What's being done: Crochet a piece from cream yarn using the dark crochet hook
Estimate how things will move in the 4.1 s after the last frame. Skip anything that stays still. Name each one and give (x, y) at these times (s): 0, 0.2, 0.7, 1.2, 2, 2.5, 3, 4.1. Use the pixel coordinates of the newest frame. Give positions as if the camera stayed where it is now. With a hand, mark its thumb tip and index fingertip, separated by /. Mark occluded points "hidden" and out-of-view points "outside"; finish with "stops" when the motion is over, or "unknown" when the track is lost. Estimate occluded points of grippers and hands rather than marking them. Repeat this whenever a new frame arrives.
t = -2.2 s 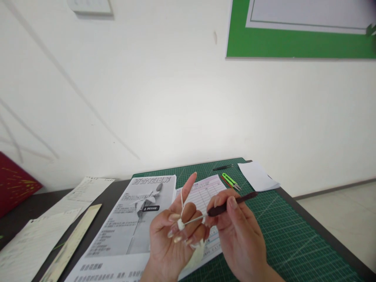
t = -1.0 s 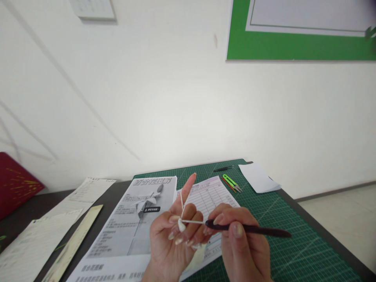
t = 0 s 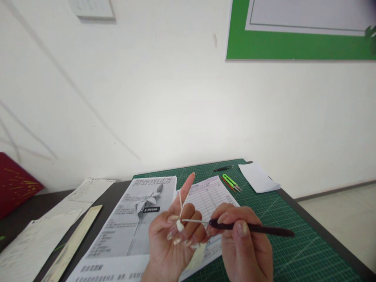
dark-handled crochet hook: (238, 227) (238, 229) (238, 230) (238, 230) (223, 217) (215, 211) (207, 210) (210, 205)
small cream crochet piece with working yarn: (180, 225) (180, 226) (181, 225) (182, 226) (191, 223) (192, 220) (194, 217) (200, 214)
left hand: (181, 219)/(194, 179) (181, 217)/(195, 179) (181, 217)/(195, 179) (181, 216)/(194, 176) (187, 220)/(193, 176) (187, 219)/(184, 172) (190, 218)/(176, 169) (196, 212)/(184, 172)
right hand: (242, 223)/(226, 227) (241, 225)/(224, 228) (241, 226)/(224, 228) (240, 227)/(223, 228) (223, 218)/(213, 214) (214, 210)/(210, 207) (212, 200)/(207, 205) (206, 206)/(202, 204)

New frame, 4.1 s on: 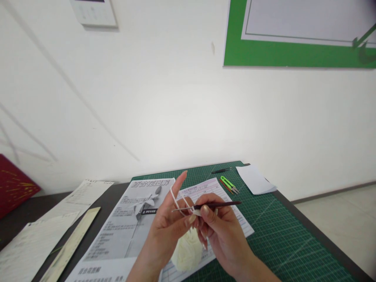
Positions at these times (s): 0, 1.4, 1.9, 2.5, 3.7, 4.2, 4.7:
dark-handled crochet hook: (207, 206) (212, 210) (207, 211) (203, 215) (210, 210) (210, 210) (196, 209)
small cream crochet piece with working yarn: (197, 215) (208, 221) (204, 222) (202, 225) (200, 222) (200, 221) (191, 220)
left hand: (193, 213)/(183, 174) (134, 188)/(131, 184) (161, 186)/(169, 180) (141, 192)/(155, 172) (199, 219)/(191, 181) (196, 221)/(192, 182) (183, 217)/(181, 180)
right hand: (203, 207)/(199, 206) (213, 207)/(210, 208) (206, 210)/(204, 210) (203, 214)/(200, 215) (205, 212)/(204, 212) (206, 212)/(203, 212) (195, 221)/(189, 206)

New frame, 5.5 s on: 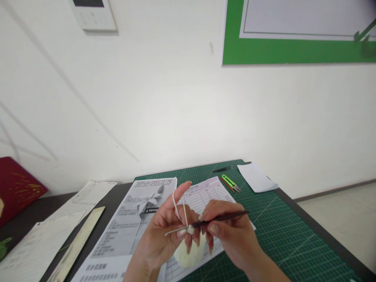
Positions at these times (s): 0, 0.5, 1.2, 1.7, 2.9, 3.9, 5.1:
dark-handled crochet hook: (207, 222) (209, 218) (213, 212) (228, 233) (215, 221) (211, 230) (225, 229)
small cream crochet piece with working yarn: (190, 230) (189, 233) (190, 227) (192, 216) (192, 220) (186, 231) (187, 260)
left hand: (186, 231)/(186, 185) (185, 235)/(185, 188) (183, 233)/(180, 186) (187, 213)/(173, 172) (187, 221)/(165, 174) (181, 237)/(163, 172) (179, 269)/(183, 190)
right hand: (209, 230)/(207, 223) (214, 215)/(211, 211) (214, 210)/(211, 208) (213, 233)/(212, 222) (213, 226)/(213, 218) (215, 239)/(212, 228) (236, 228)/(228, 231)

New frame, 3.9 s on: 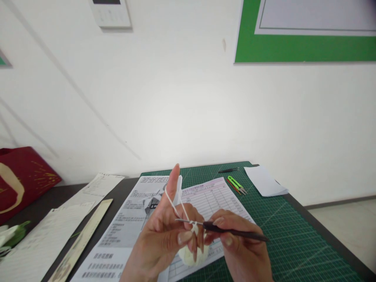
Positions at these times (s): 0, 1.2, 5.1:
dark-handled crochet hook: (221, 230) (236, 230) hidden
small cream crochet piece with working yarn: (194, 228) (196, 256) (200, 246)
left hand: (190, 233)/(172, 168) (187, 265)/(193, 187) (194, 251)/(205, 183)
right hand: (224, 238)/(222, 227) (248, 229)/(239, 231) unknown

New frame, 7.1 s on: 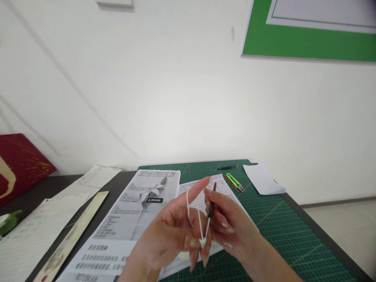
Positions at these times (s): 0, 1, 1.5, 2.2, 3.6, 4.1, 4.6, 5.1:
dark-handled crochet hook: (210, 213) (214, 203) (218, 203) (217, 209) (220, 209) (220, 206) (217, 204) (215, 210)
small cream crochet piece with working yarn: (202, 243) (197, 221) (204, 212) (208, 219) (205, 219) (200, 220) (200, 220) (200, 233)
left hand: (198, 247)/(205, 182) (197, 224)/(198, 176) (205, 213)/(196, 171) (195, 218)/(190, 170) (201, 218)/(195, 170) (196, 222)/(197, 173) (193, 221)/(188, 167) (190, 233)/(193, 171)
right hand: (207, 188)/(224, 223) (220, 193)/(212, 200) (212, 203)/(204, 203) (218, 212)/(213, 208) (213, 215)/(211, 211) (214, 205)/(207, 206) (221, 199)/(215, 199) (222, 199)/(216, 205)

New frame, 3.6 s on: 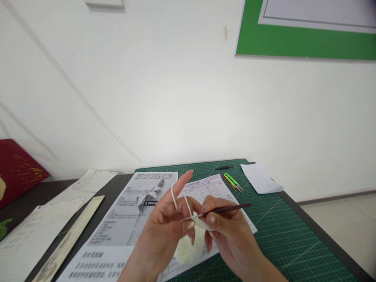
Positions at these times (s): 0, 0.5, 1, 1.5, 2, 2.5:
dark-handled crochet hook: (216, 211) (215, 209) (213, 207) (211, 213) (219, 216) (226, 218)
small cream crochet piece with working yarn: (200, 223) (196, 224) (195, 225) (194, 238) (194, 247) (193, 250)
left hand: (195, 222)/(189, 173) (191, 226)/(193, 175) (186, 227)/(183, 169) (184, 239)/(187, 173) (182, 248)/(194, 176) (181, 251)/(195, 177)
right hand: (208, 218)/(206, 215) (209, 208)/(202, 209) (217, 202)/(211, 202) (217, 202)/(212, 208) (229, 204)/(223, 214) (234, 209)/(228, 216)

